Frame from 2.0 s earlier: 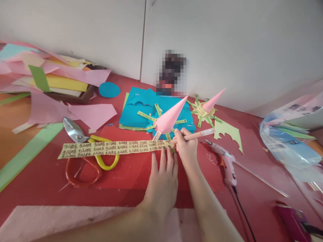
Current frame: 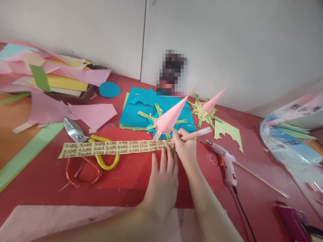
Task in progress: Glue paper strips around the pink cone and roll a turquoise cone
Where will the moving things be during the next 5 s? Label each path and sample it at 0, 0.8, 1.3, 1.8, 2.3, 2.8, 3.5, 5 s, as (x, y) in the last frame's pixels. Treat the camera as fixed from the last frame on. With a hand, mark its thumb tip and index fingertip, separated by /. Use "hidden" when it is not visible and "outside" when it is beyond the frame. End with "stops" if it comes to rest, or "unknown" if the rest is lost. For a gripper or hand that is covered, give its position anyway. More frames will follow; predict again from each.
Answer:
yellow paper strip with handwriting: (117, 147) (115, 155) (115, 153) stops

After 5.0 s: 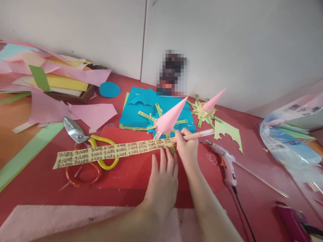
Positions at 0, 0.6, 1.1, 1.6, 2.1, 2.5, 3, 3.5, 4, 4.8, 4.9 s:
right hand: (178, 131)/(180, 141) (178, 132)/(181, 140) (179, 131)/(181, 140) (179, 132)/(181, 141) (180, 131)/(182, 140) (181, 127)/(179, 140) (171, 130)/(177, 143) (172, 133)/(177, 144) stops

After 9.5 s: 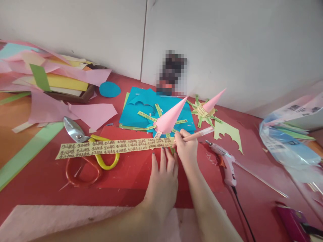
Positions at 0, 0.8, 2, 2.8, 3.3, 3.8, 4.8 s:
yellow paper strip with handwriting: (116, 147) (115, 147) (116, 146) (121, 146) (123, 147) stops
pale pink marker pen: (193, 136) (193, 136) (198, 134) (210, 146) (239, 136) (216, 124) hidden
pink cone on turquoise base with paper strips: (168, 120) (168, 120) (168, 120) (168, 120) (168, 120) (168, 120) (180, 121)
left hand: (174, 176)/(175, 155) (174, 176)/(175, 155) (174, 175)/(176, 155) (173, 174)/(175, 156) (176, 173)/(177, 155) (165, 168)/(175, 157) (150, 150)/(154, 142)
right hand: (178, 133)/(180, 143) (178, 132)/(180, 142) (179, 133)/(181, 142) (188, 127)/(186, 122) (202, 133)/(212, 120) (197, 129)/(207, 122) (211, 87)/(193, 104)

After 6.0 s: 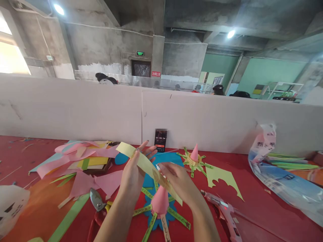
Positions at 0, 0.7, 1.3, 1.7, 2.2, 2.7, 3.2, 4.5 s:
yellow paper strip with handwriting: (148, 167) (156, 165) (159, 163) (162, 166) (163, 175) (161, 181) (164, 177) (166, 160)
left hand: (140, 148)/(147, 142) (136, 149)/(134, 138) (140, 164)/(153, 150) (144, 168)/(161, 155) (142, 171)/(164, 157) (146, 176)/(167, 170) (149, 171)/(168, 161) (166, 164)/(164, 171)
right hand: (162, 166)/(158, 166) (181, 159)/(181, 153) (188, 158)/(186, 151) (182, 161)/(181, 167) (176, 166)/(176, 177) (170, 179)/(164, 174) (170, 174)/(172, 180) (173, 164)/(172, 168)

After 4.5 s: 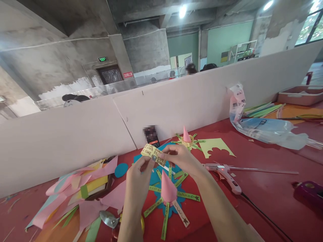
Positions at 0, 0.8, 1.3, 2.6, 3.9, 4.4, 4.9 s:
yellow paper strip with handwriting: (154, 155) (155, 152) (155, 156) (152, 156) (152, 157) (156, 156) (160, 157)
left hand: (154, 159)/(156, 165) (156, 160)/(157, 163) (154, 159)/(155, 162) (153, 159)/(155, 163) (151, 155)/(157, 157) (145, 156)/(147, 153) (158, 157)/(158, 149)

